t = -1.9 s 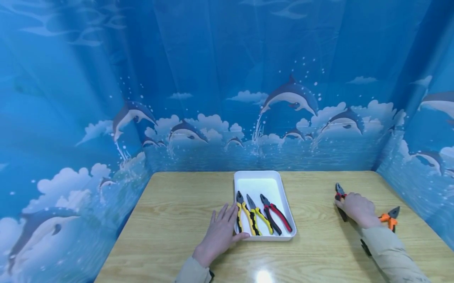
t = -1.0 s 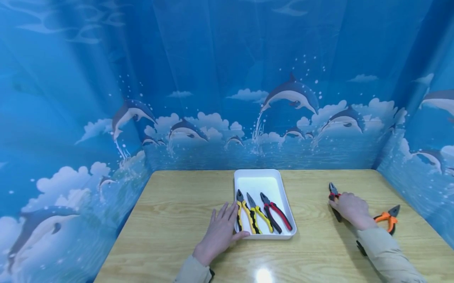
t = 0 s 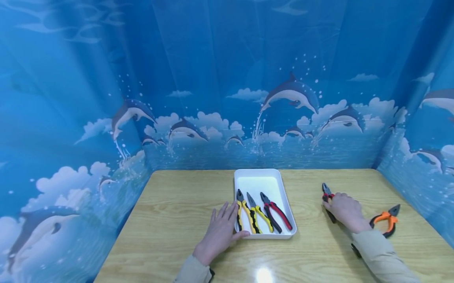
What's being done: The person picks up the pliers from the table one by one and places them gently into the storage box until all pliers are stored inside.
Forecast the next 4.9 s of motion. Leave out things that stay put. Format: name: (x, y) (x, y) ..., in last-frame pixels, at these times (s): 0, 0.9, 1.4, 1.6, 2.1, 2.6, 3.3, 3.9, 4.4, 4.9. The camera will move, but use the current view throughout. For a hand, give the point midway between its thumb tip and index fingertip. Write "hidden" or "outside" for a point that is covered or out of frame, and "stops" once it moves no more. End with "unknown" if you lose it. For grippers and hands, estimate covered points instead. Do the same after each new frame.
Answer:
red and black pliers: (328, 196) (321, 198) (317, 199) (317, 199) (316, 199) (313, 201) (309, 203) (306, 204) stops
right hand: (332, 206) (325, 207) (321, 209) (321, 209) (320, 210) (318, 211) (314, 214) (311, 215) stops

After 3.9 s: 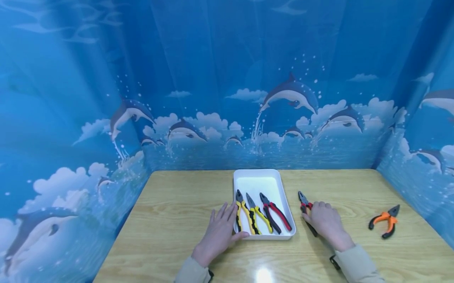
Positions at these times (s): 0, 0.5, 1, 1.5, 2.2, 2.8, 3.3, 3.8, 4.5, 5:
red and black pliers: (306, 204) (306, 205) (306, 206) (307, 203) (303, 194) (298, 193) (287, 189) (279, 186) (265, 183) (257, 186)
right hand: (310, 215) (309, 216) (310, 218) (310, 213) (307, 207) (302, 206) (292, 201) (284, 196) (269, 191) (260, 192)

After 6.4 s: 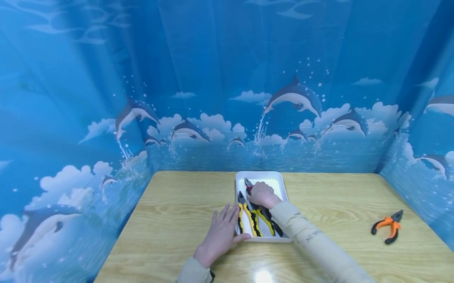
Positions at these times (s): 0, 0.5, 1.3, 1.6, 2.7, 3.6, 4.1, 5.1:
right hand: (252, 197) (248, 198) (253, 184) (258, 182) (299, 195) (337, 194) (368, 206) (385, 220)

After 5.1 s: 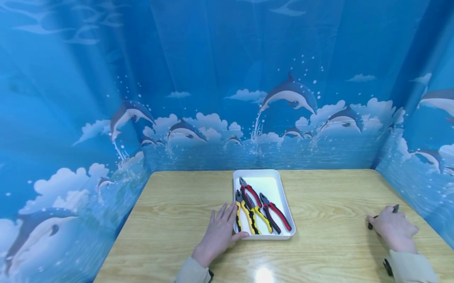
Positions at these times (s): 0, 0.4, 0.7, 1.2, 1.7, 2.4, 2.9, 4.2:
orange and black pliers: (389, 215) (385, 211) (376, 212) (369, 209) (364, 208) (357, 208) (354, 207) (350, 207)
right hand: (381, 216) (381, 220) (374, 219) (369, 218) (364, 217) (356, 216) (354, 217) (350, 217)

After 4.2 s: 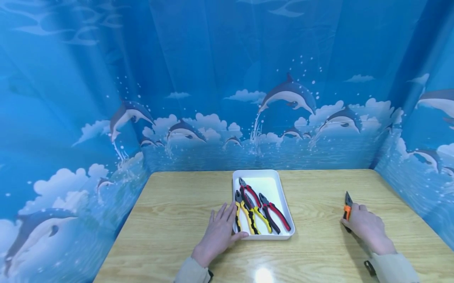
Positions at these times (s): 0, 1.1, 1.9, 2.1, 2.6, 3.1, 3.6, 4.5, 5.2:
orange and black pliers: (349, 207) (332, 206) (322, 206) (320, 205) (317, 206) (312, 207) (308, 207) (306, 208) (307, 201)
right hand: (349, 217) (333, 214) (323, 214) (321, 214) (318, 214) (313, 214) (309, 216) (310, 218) (308, 210)

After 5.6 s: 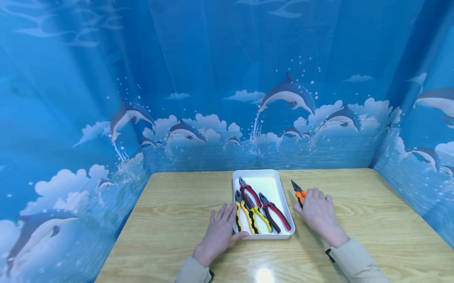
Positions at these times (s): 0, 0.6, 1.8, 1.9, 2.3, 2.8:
orange and black pliers: (302, 194) (287, 187) (264, 185) (264, 186) (264, 187) (263, 190)
right hand: (303, 204) (289, 197) (267, 189) (267, 190) (267, 192) (267, 199)

